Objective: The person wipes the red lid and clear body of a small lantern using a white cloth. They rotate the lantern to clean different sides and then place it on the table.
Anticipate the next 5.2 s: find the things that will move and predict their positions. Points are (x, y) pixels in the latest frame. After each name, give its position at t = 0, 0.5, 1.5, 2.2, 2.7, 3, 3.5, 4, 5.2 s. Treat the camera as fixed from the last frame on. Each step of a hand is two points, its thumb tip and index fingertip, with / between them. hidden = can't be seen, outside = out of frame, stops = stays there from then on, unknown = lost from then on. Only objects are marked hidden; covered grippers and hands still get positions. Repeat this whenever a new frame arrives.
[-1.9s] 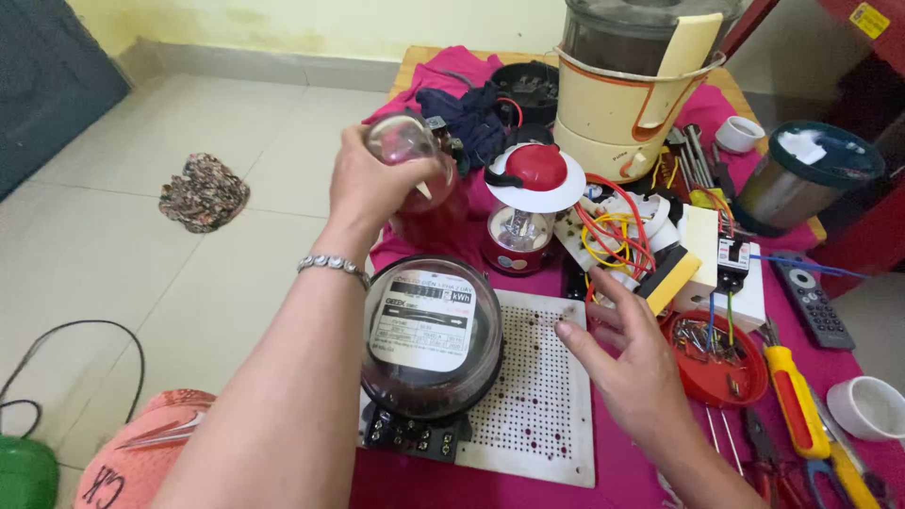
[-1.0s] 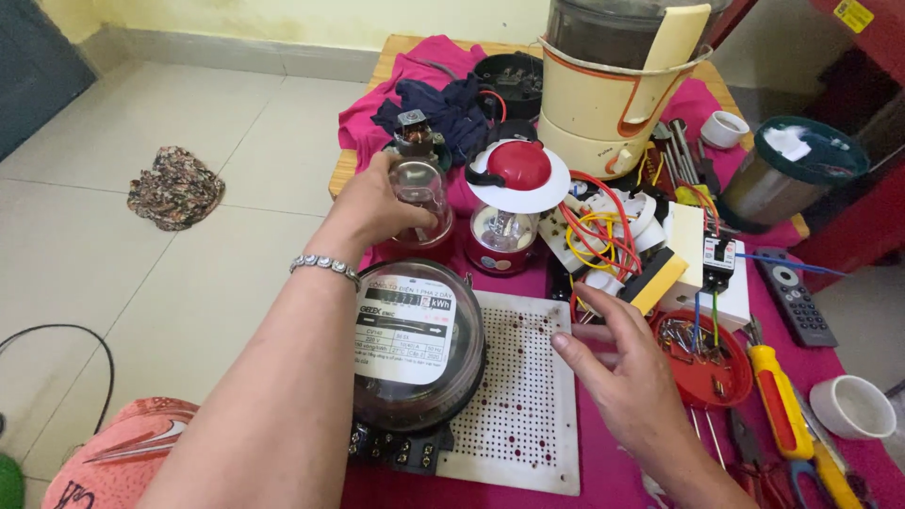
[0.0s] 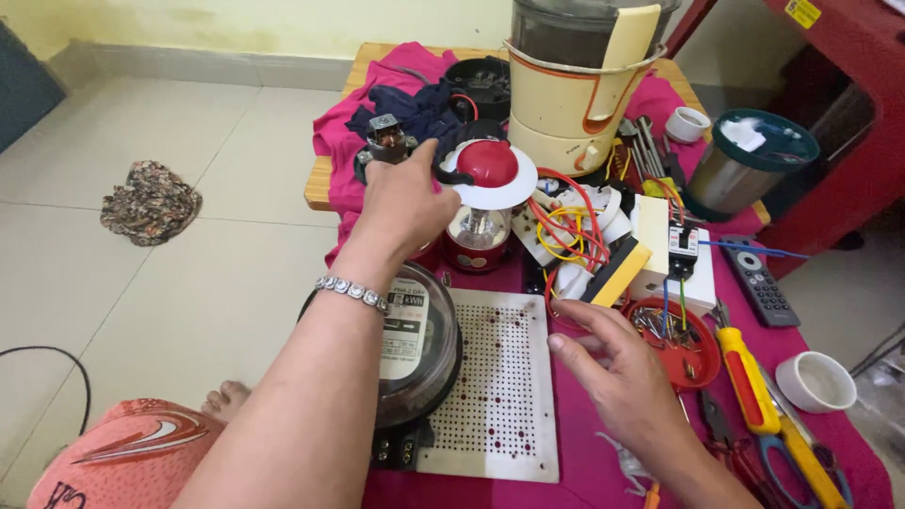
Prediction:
small red and white lantern: (484, 198) (482, 199) (489, 186) (610, 324) (641, 384) (649, 404) (660, 409) (652, 399) (657, 385)
small grayish-white cloth: (629, 464) (629, 464) (629, 464) (629, 464) (697, 438) (784, 408) (764, 416) (760, 406) hidden
left hand: (444, 196)/(429, 143) (447, 165)/(471, 174) (414, 143)/(450, 138) (529, 278)/(541, 281) (593, 345)/(592, 338) (602, 362)/(620, 356) (617, 368)/(633, 379) (611, 362)/(625, 364) (615, 357)/(623, 313)
right hand: (558, 346)/(556, 310) (578, 349)/(567, 321) (631, 413)/(630, 392) (679, 442)/(672, 423) (715, 429)/(707, 414) (816, 391)/(790, 379) (780, 394)/(761, 371) (755, 408)/(754, 390) (677, 307)/(650, 294)

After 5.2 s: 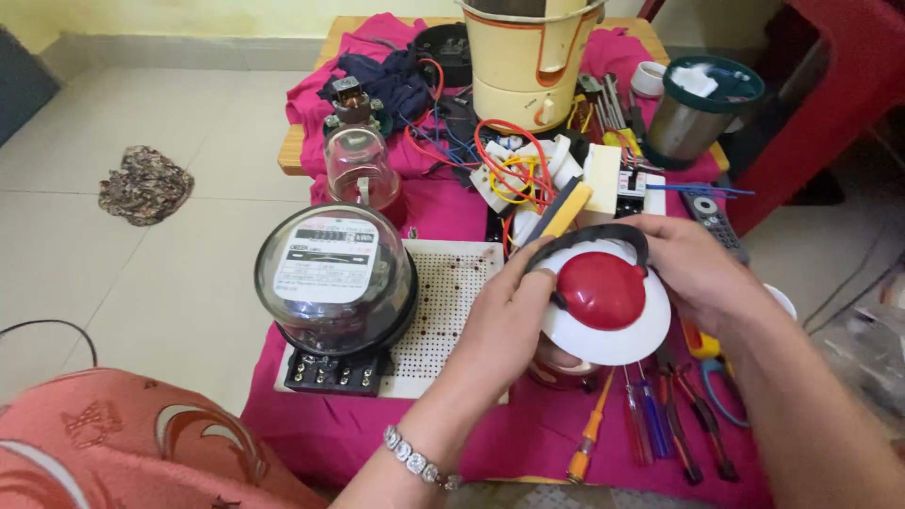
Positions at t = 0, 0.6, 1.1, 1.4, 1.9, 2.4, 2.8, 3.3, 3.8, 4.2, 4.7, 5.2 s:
small red and white lantern: (594, 308) (601, 311) (601, 309) (604, 310) (606, 314) (603, 312) (608, 317) (616, 321) (613, 322) (601, 336) (609, 325) (612, 325)
small grayish-white cloth: hidden (649, 264) (641, 262) (643, 263) (641, 260) (580, 247) (593, 254) (676, 251) (643, 270) (605, 297) (638, 305) (681, 298)
left hand: (545, 277)/(562, 244) (566, 254)/(579, 234) (590, 286)/(550, 249) (591, 291)/(569, 272) (595, 290)/(574, 274) (592, 286)/(571, 274) (596, 291)/(581, 279) (571, 270)/(585, 270) (554, 277)/(573, 265) (554, 276)/(573, 261) (556, 274)/(581, 261) (550, 267)/(576, 265)
right hand: (623, 242)/(600, 234) (662, 254)/(636, 251) (651, 267)/(635, 261) (637, 257)/(621, 252) (644, 260)/(627, 262) (585, 241)/(575, 247) (604, 251)/(588, 252) (689, 248)/(677, 249) (645, 258)/(641, 257) (596, 304)/(589, 282) (618, 329)/(609, 311) (659, 301)/(664, 287)

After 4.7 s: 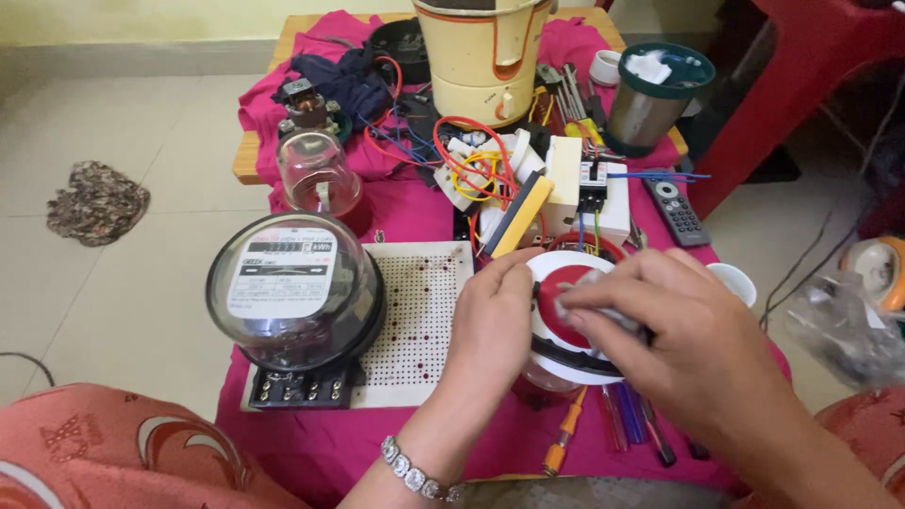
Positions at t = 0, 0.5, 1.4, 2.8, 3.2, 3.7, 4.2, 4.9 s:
small red and white lantern: (573, 320) (575, 320) (577, 328) (574, 319) (572, 321) (572, 322) (573, 321) (565, 294)
small grayish-white cloth: (594, 301) (638, 291) (563, 259) (565, 246) (600, 254) (601, 254) (602, 254) (658, 243)
left hand: (518, 273)/(543, 258) (512, 266)/(539, 261) (515, 262)/(540, 261) (526, 258)/(547, 278) (559, 250)/(555, 271) (544, 260)/(556, 267) (554, 254)/(560, 262) (522, 241)/(538, 246)
right hand: (579, 325)/(570, 308) (619, 293)/(623, 279) (549, 261)/(561, 258) (575, 243)/(566, 241) (621, 262)/(604, 267) (620, 264)/(603, 267) (623, 261)/(603, 265) (683, 224)/(664, 195)

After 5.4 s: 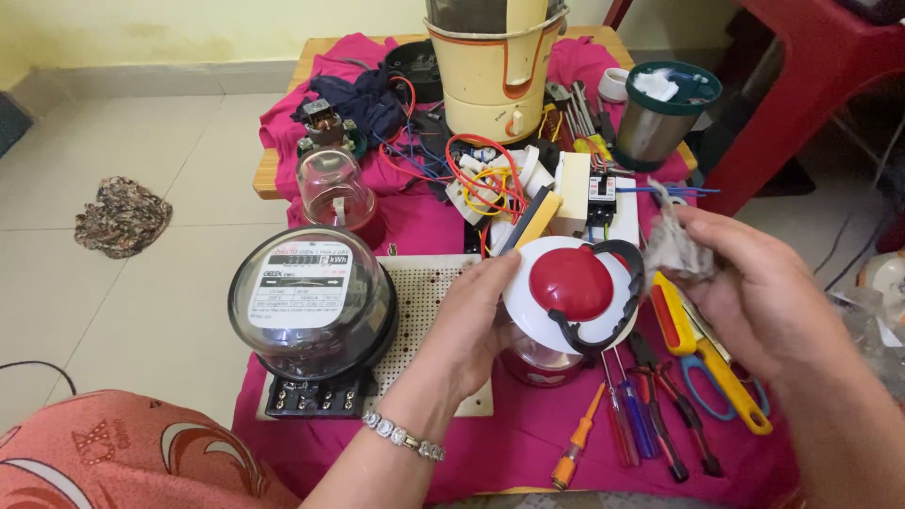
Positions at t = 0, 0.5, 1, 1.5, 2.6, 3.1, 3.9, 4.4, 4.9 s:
small red and white lantern: (566, 301) (568, 305) (549, 305) (554, 306) (580, 303) (595, 303) (566, 309) stops
small grayish-white cloth: (674, 245) (591, 247) (565, 309) (576, 312) (634, 225) (622, 196) (557, 228) (557, 233) (553, 241)
left hand: (509, 258)/(525, 264) (527, 253)/(549, 271) (509, 258)/(533, 276) (509, 260)/(535, 273) (528, 274)/(530, 273) (593, 284)/(539, 226) (509, 277)/(517, 255) (503, 272)/(521, 258) (498, 279)/(523, 258)
right hand: (703, 226)/(668, 214) (586, 255)/(577, 226) (550, 318)/(543, 291) (558, 321)/(556, 303) (623, 233)/(643, 226) (648, 180)/(617, 190) (556, 246)/(559, 221) (561, 242)/(573, 234) (552, 246)/(566, 239)

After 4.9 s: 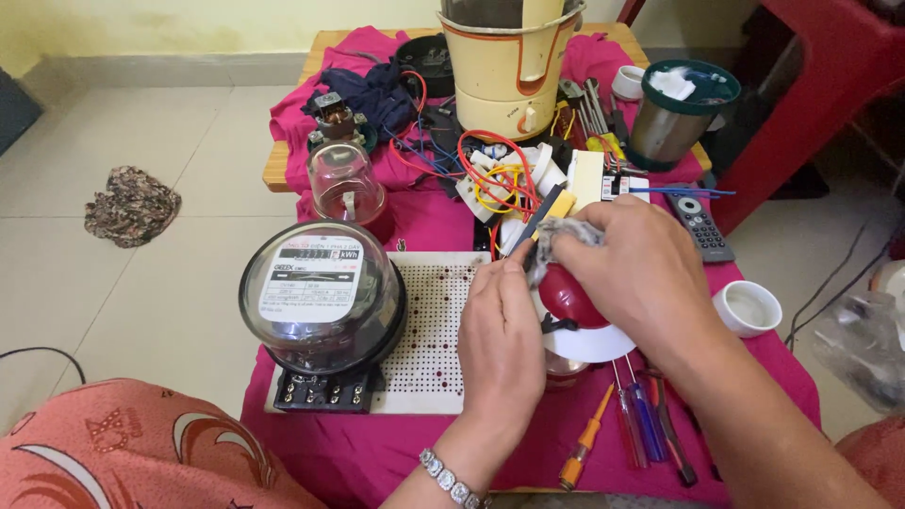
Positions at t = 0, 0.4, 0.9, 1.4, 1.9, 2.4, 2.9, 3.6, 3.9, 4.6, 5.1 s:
small red and white lantern: (575, 310) (560, 309) (554, 328) (570, 315) (580, 320) (576, 304) (584, 308) stops
small grayish-white cloth: (566, 236) (557, 295) (547, 268) (558, 239) (573, 288) (618, 272) (610, 245) (657, 312) (643, 274) (620, 256) (642, 281)
left hand: (511, 273)/(535, 253) (508, 275)/(535, 253) (502, 271)/(531, 251) (510, 271)/(534, 254) (514, 269)/(537, 255) (526, 265)/(537, 239) (537, 264)/(546, 243) (536, 262)/(548, 239) (536, 263)/(547, 241) (535, 264)/(544, 245) (541, 262)/(548, 249)
right hand: (565, 241)/(578, 235) (543, 309)/(548, 296) (541, 289)/(552, 285) (560, 247)/(573, 252) (591, 299)/(590, 286) (629, 293)/(632, 271) (616, 250)/(612, 233) (686, 326)/(676, 311) (670, 284)/(652, 251) (630, 274)/(620, 255) (656, 304)/(648, 279)

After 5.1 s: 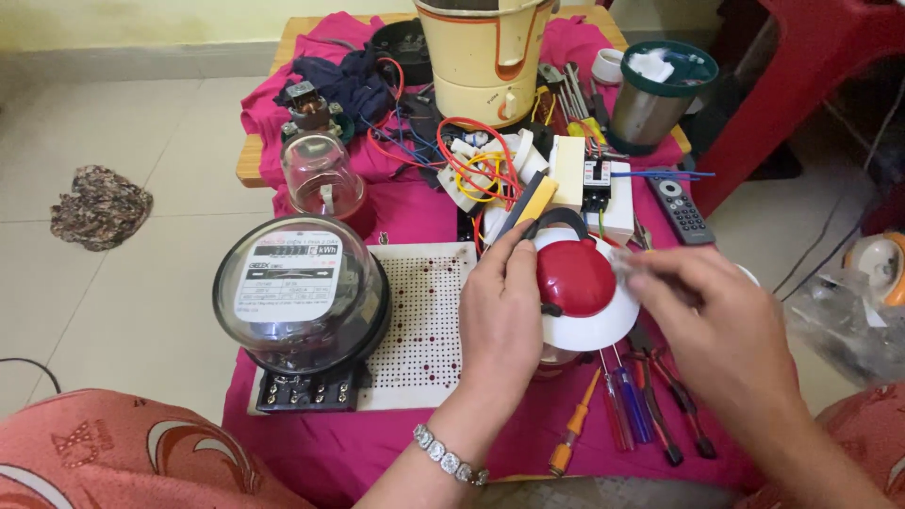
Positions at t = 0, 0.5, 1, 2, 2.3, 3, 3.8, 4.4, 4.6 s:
small red and white lantern: (574, 293) (567, 290) (561, 280) (558, 275) (562, 273) (563, 284) (556, 267) (564, 278) (570, 283)
small grayish-white cloth: (628, 264) (631, 307) (600, 229) (622, 283) (631, 254) (623, 297) (573, 285) (569, 212) (573, 214)
left hand: (525, 248)/(532, 235) (514, 247)/(526, 231) (519, 240)/(504, 218) (508, 243)/(504, 213) (514, 244)/(509, 215) (515, 262)/(501, 223) (522, 264)/(512, 221) stops
right hand: (642, 287)/(633, 262) (632, 344)/(629, 309) (613, 243)/(598, 222) (611, 300)/(612, 271) (625, 262)/(616, 248) (635, 308)/(619, 286) (569, 296)/(551, 269) (562, 219)/(563, 217) (563, 224)/(566, 224)

